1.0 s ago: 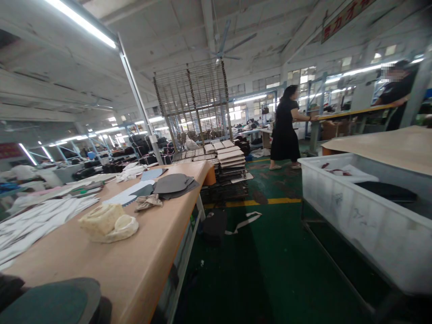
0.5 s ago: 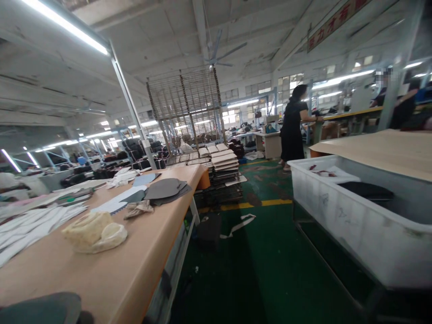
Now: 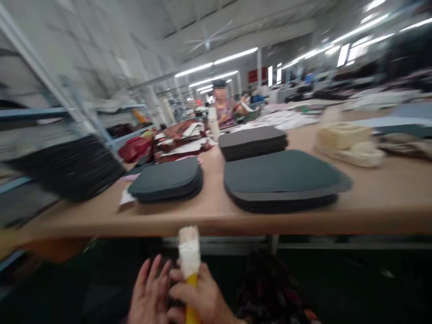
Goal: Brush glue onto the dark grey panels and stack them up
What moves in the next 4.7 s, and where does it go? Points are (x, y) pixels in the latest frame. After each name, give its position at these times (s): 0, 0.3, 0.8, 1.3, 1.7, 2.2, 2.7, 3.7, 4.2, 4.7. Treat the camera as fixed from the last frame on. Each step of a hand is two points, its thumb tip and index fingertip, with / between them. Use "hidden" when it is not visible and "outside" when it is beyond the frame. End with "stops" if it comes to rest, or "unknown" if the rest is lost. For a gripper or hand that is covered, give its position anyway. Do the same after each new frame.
yellow-handled glue brush: (191, 279) (197, 298) outside outside (180, 319) outside outside (184, 308) (191, 301) outside
left hand: (161, 268)/(156, 255) (142, 295)/(149, 270) outside/(116, 283) outside/(115, 288) outside/(108, 300) outside/(108, 302) outside/(127, 287) outside/(109, 303) outside/(105, 310) (156, 311)/(159, 315)
right hand: (174, 306)/(172, 290) (185, 298)/(176, 290) outside outside outside outside outside (164, 315)/(163, 309) (173, 299)/(170, 297) outside

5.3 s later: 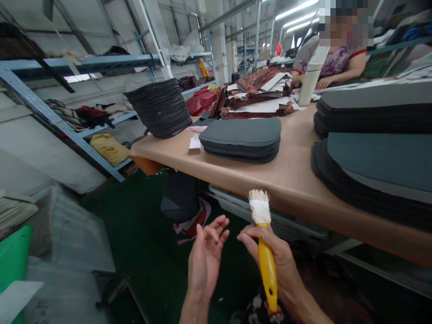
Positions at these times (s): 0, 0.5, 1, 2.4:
yellow-handled glue brush: (265, 249) (255, 248) (260, 251) (266, 243)
left hand: (199, 223)/(218, 238) (184, 239)/(211, 210) (194, 241)/(223, 211) (220, 228)/(220, 225)
right hand: (242, 238)/(242, 242) (236, 243)/(233, 236) (240, 240)/(239, 242) (245, 237)/(240, 221)

